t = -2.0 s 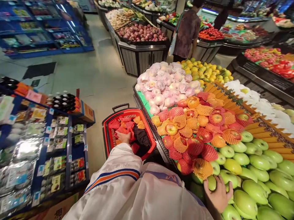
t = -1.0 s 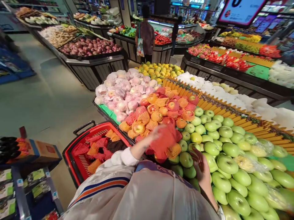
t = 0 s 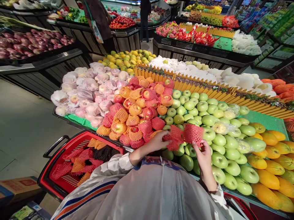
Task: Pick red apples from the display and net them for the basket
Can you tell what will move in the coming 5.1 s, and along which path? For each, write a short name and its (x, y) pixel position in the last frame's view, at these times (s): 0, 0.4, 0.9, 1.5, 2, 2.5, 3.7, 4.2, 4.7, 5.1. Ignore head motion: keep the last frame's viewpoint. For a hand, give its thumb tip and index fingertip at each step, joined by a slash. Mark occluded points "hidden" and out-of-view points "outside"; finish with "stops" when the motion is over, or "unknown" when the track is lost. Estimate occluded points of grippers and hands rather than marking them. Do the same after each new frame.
red apple: (119, 99) (119, 99) (119, 97) (106, 94) (157, 130) hidden (172, 143) (175, 144) (179, 143) (184, 143)
red foam net: (193, 134) (197, 139) (197, 136) (193, 143) (158, 151) (171, 157) (170, 144) (174, 146) (180, 147) (186, 149)
red foam net: (173, 140) (172, 125) stops
red foam net: (177, 133) (179, 114) stops
left hand: (173, 140)/(172, 138) (151, 116)/(148, 107) (125, 104)/(118, 95) (110, 92)/(99, 91) (149, 125)/(161, 127) unknown
right hand: (193, 141)/(195, 142) (196, 144)/(197, 151) (195, 142)/(199, 144) (196, 148)/(199, 153) (161, 155)/(162, 157) (176, 154)/(180, 156) (178, 146)/(181, 136) (174, 151)/(177, 134) (174, 151)/(182, 134) (181, 149)/(191, 135)

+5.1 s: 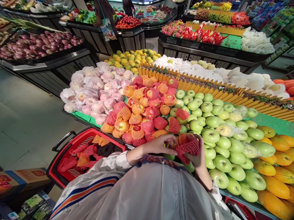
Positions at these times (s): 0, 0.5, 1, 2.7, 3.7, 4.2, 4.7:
red apple: (186, 144) (184, 147) (177, 151) (165, 131) (120, 104) (121, 98) (121, 98)
red foam net: (187, 150) (183, 153) (176, 149) (164, 132) (120, 104) (121, 97) (121, 97)
left hand: (180, 158)/(177, 148) (172, 160)/(168, 146) (174, 140)/(171, 137) (168, 140)/(164, 120) (129, 94)/(123, 91) (150, 88)/(144, 86) (139, 69)/(138, 73)
right hand: (183, 150)/(193, 136) (180, 160)/(186, 139) (173, 159)/(180, 137) unknown

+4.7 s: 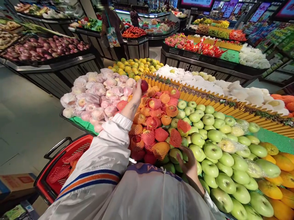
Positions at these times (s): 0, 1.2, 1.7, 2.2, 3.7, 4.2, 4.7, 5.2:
dark red apple: (144, 86) hidden (177, 161) (179, 160) (187, 167) (184, 169) (185, 169) (175, 139)
red foam net: (175, 138) (174, 172) (176, 164) (177, 162) (186, 165) (182, 169) (184, 169) (174, 140)
right hand: (177, 153)/(177, 148) (182, 174)/(184, 173) (187, 154)/(184, 150) (176, 164)/(177, 152) (191, 163)/(183, 160) (182, 184)/(179, 166) (181, 178)/(181, 163) (180, 166)/(180, 151)

